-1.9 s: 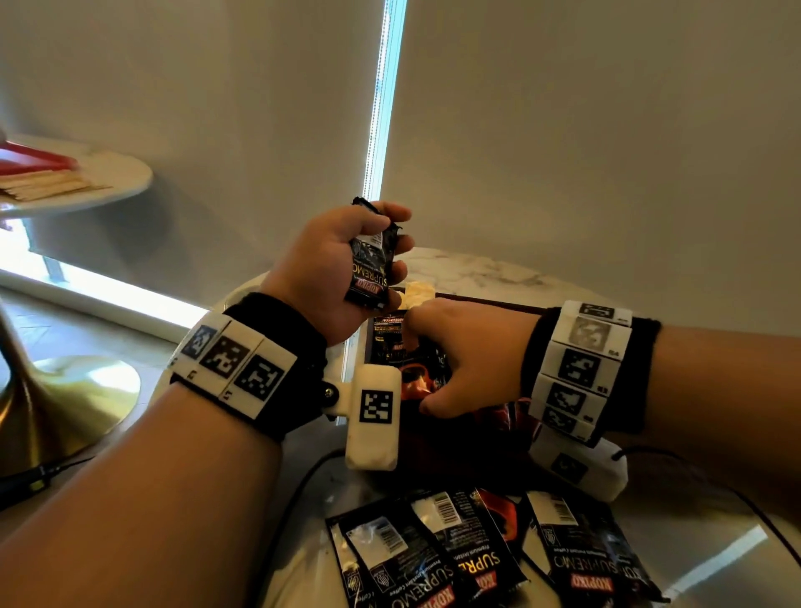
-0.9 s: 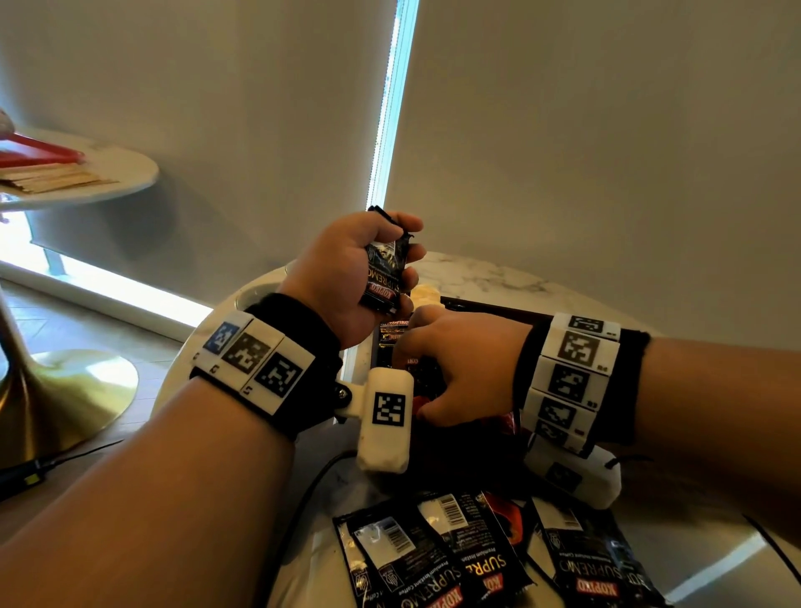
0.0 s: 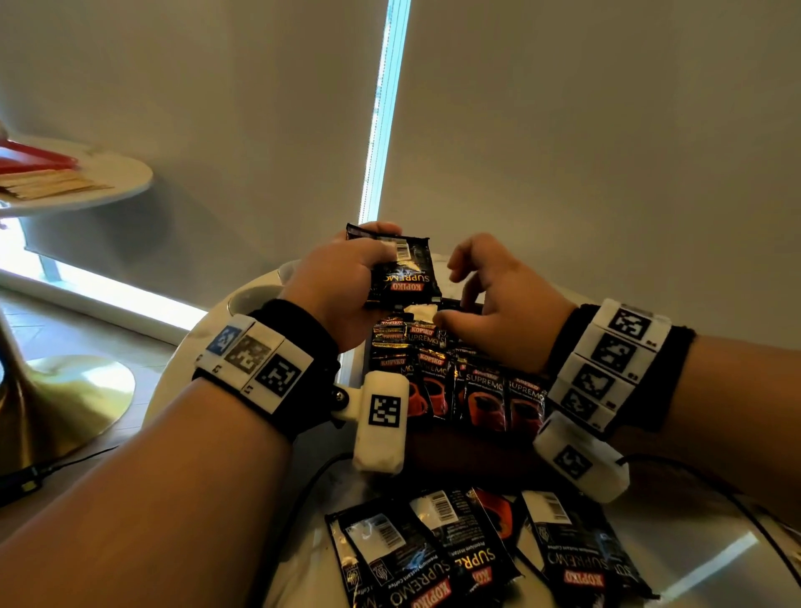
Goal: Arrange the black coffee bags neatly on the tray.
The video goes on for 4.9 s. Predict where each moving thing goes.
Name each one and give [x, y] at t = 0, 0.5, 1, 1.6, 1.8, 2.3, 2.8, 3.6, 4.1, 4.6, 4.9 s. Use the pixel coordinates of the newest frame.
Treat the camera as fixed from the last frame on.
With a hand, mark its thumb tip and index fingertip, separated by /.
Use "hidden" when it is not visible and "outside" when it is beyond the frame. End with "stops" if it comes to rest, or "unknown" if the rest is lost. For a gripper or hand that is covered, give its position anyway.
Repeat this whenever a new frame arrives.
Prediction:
small stack of black coffee bags: [400, 268] [388, 284] [400, 293] [398, 301] [396, 302] [387, 284] [383, 277] [387, 272] [410, 276] [391, 281] [398, 298]
black coffee bag with red cup print: hidden [428, 278] [439, 294] [434, 300] [433, 299] [452, 312] [432, 385] [431, 403] [438, 409] stops
left hand: [395, 257]/[405, 231] [413, 249]/[415, 257] [436, 265]/[439, 262] [432, 267]/[433, 265] [429, 265]/[429, 265] [396, 225]/[406, 252] [380, 223]/[397, 243] [373, 256]/[403, 240] [406, 267]/[420, 247] [429, 258]/[424, 255] [432, 274]/[429, 267]
right hand: [434, 315]/[446, 269] [449, 268]/[443, 283] [458, 261]/[463, 283] [448, 277]/[455, 258] [437, 341]/[450, 276] [452, 345]/[459, 295] [434, 420]/[428, 366] [430, 408]/[448, 363] [443, 326]/[431, 273] [466, 255]/[464, 247] [444, 286]/[471, 240]

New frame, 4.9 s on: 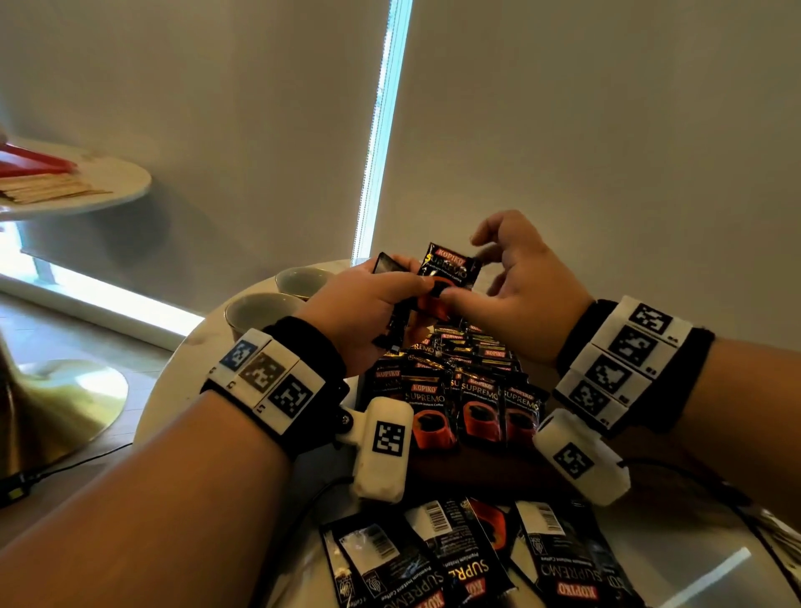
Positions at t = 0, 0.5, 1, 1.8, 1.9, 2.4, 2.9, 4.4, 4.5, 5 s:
small stack of black coffee bags: [394, 307] [354, 274] [349, 272] [406, 277] [418, 285] [448, 319] [453, 341] [442, 439] stops
black coffee bag with red cup print: [444, 281] [431, 358] [404, 418] [412, 423] stops
small pile of black coffee bags: [572, 558] [572, 558] [572, 558] [572, 558] [572, 558] [572, 558] [572, 558] [573, 563] [573, 560] [596, 440]
left hand: [428, 284]/[425, 277] [360, 240]/[387, 236] [343, 248]/[384, 235] [396, 276]/[412, 253] [404, 284]/[417, 261] [440, 278]/[436, 287] [438, 305]/[438, 302] [403, 278]/[408, 296] [405, 281]/[410, 298] [411, 277]/[418, 296]
right hand: [440, 297]/[467, 251] [433, 392]/[435, 342] [397, 451]/[380, 391] [430, 335]/[427, 264] [429, 320]/[420, 282] [462, 278]/[457, 284] [445, 378]/[450, 329] outside/[514, 517] [573, 605]/[520, 526] [611, 432]/[575, 419]

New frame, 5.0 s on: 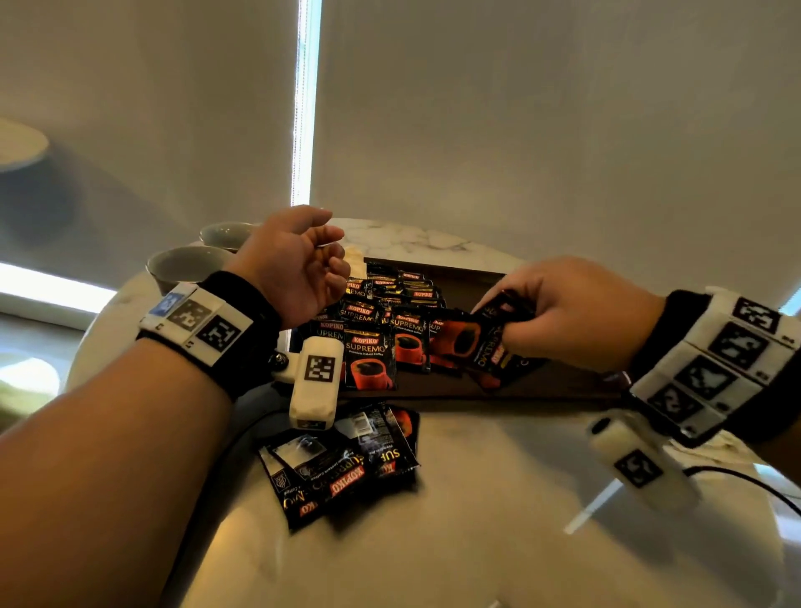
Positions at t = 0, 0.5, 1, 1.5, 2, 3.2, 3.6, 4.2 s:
small pile of black coffee bags: [488, 341] [365, 221] [326, 245] [288, 213] [298, 221] [334, 240] [337, 244] [340, 252]
larger pile of black coffee bags: [340, 461] [340, 461] [340, 461] [319, 466] [383, 470] [417, 469] [417, 443] [421, 410]
left hand: [331, 220]/[339, 237] [382, 195]/[402, 226] [336, 229]/[352, 217] [296, 192]/[299, 177] [307, 205]/[311, 188] [348, 241]/[357, 199] [352, 242]/[363, 210] [361, 245]/[375, 216]
right hand: [501, 335]/[472, 327] [371, 228]/[346, 214] [343, 287]/[343, 257] [353, 518]/[255, 470] [422, 498]/[337, 479] [407, 522]/[424, 428] [418, 481]/[399, 405] [432, 453]/[401, 391]

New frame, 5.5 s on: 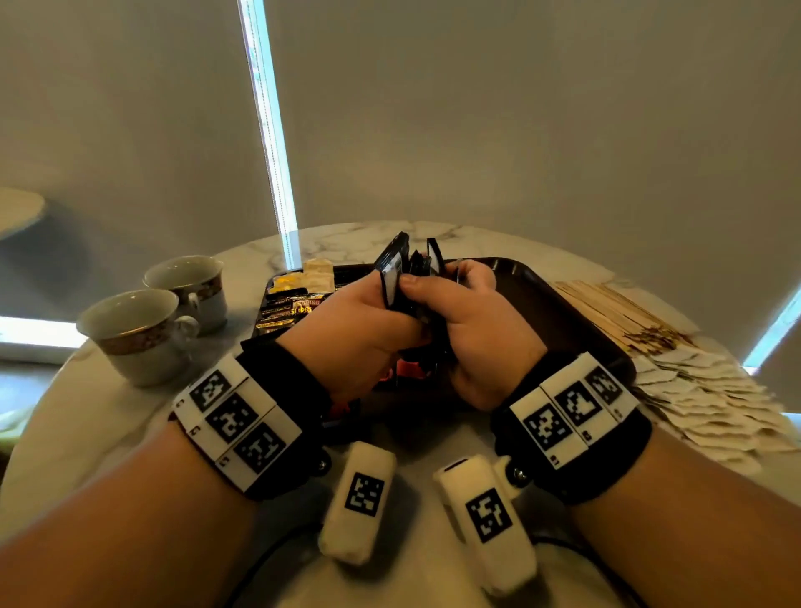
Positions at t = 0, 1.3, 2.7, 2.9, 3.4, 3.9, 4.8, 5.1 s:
small pile of black coffee bags: [396, 276] [367, 285] [308, 262] [315, 259] [339, 274] [348, 281] [402, 316] [402, 303]
larger pile of black coffee bags: [428, 301] [428, 321] hidden hidden hidden hidden hidden hidden
black coffee bag with red cup print: hidden [416, 460] [416, 460] [415, 462] [410, 445] [437, 304] [429, 300] hidden
left hand: [433, 335]/[455, 295] [408, 312]/[412, 281] [311, 253]/[336, 224] [318, 237]/[336, 209] [340, 252]/[358, 234] [364, 255]/[380, 240] [409, 280]/[447, 294] [379, 270]/[443, 289]
right hand: [403, 279]/[430, 265] [414, 304]/[405, 298] [395, 430]/[376, 401] [400, 441]/[378, 414] [393, 428]/[369, 399] [432, 296]/[415, 276] [393, 397]/[409, 285] [395, 362]/[422, 294]

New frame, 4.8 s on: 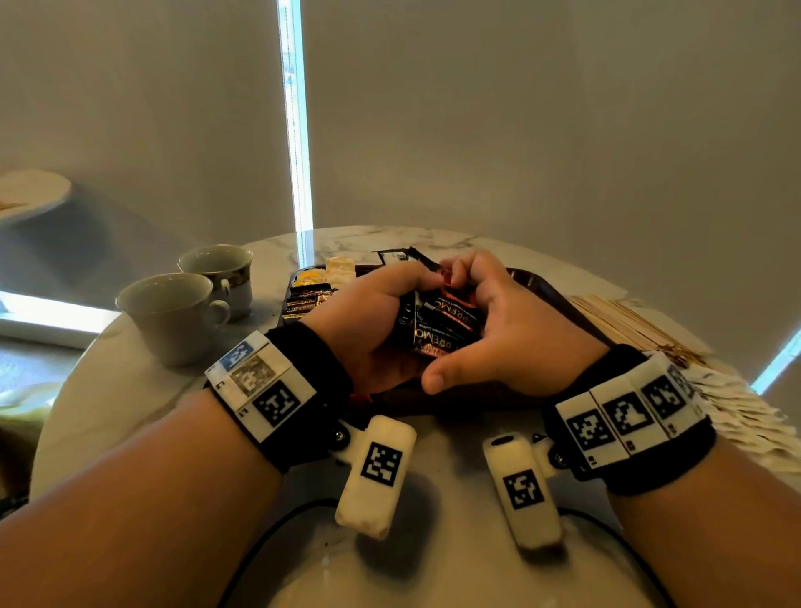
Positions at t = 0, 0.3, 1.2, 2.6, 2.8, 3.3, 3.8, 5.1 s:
small pile of black coffee bags: [434, 313] [435, 301] [410, 300] [325, 260] [323, 260] [337, 270] [339, 278] [386, 294]
black coffee bag with red cup print: hidden hidden hidden [414, 339] [412, 350] [403, 367] [402, 375] [402, 375]
left hand: [442, 280]/[476, 297] [415, 268]/[475, 290] [415, 280]/[442, 283] [343, 221]/[345, 237] [341, 221]/[345, 237] [350, 242]/[356, 238] [351, 246]/[368, 255] [414, 301]/[427, 282]
right hand: [429, 388]/[443, 284] [424, 357]/[455, 294] [448, 299]/[429, 269] [435, 336]/[433, 337] [436, 347]/[437, 340] [422, 365]/[429, 353] [418, 343]/[430, 344] [449, 290]/[447, 269]

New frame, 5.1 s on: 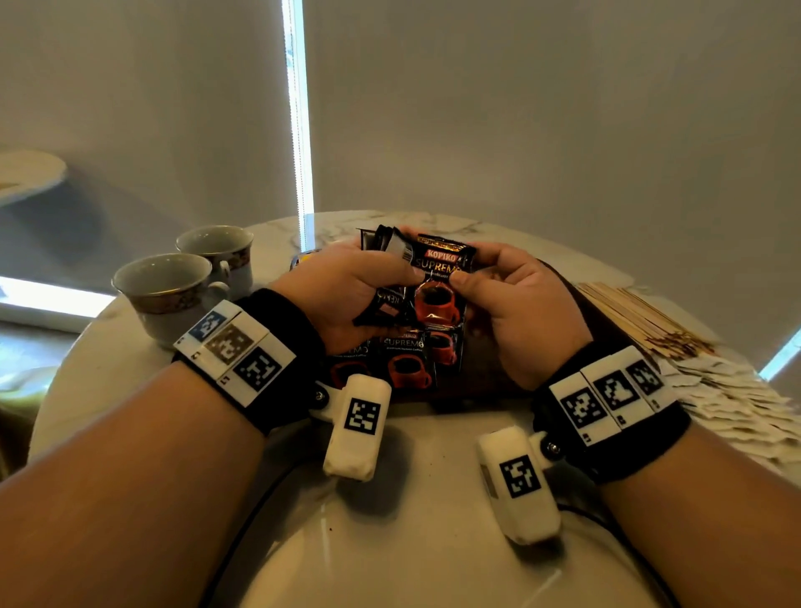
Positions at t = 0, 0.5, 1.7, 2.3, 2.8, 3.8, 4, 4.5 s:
small pile of black coffee bags: [390, 276] [353, 259] [388, 308] [389, 309] [399, 289] [394, 284] [400, 292] [383, 287]
black coffee bag with red cup print: [438, 281] [462, 322] [451, 352] stops
black coffee bag with red cup print: hidden hidden hidden hidden hidden [461, 288] [454, 295] [463, 311]
left hand: [420, 283]/[433, 264] [377, 223]/[381, 228] [408, 285]/[421, 283] [410, 285]/[421, 284] [407, 267]/[420, 268] [422, 243]/[430, 246] [439, 270]/[447, 251] [415, 249]/[417, 258]
right hand: [456, 273]/[454, 250] [480, 301]/[467, 295] [466, 313]/[468, 318] [456, 299]/[453, 311] [470, 293]/[459, 272] [474, 256]/[473, 244] [466, 261]/[462, 250] [480, 278]/[465, 278]

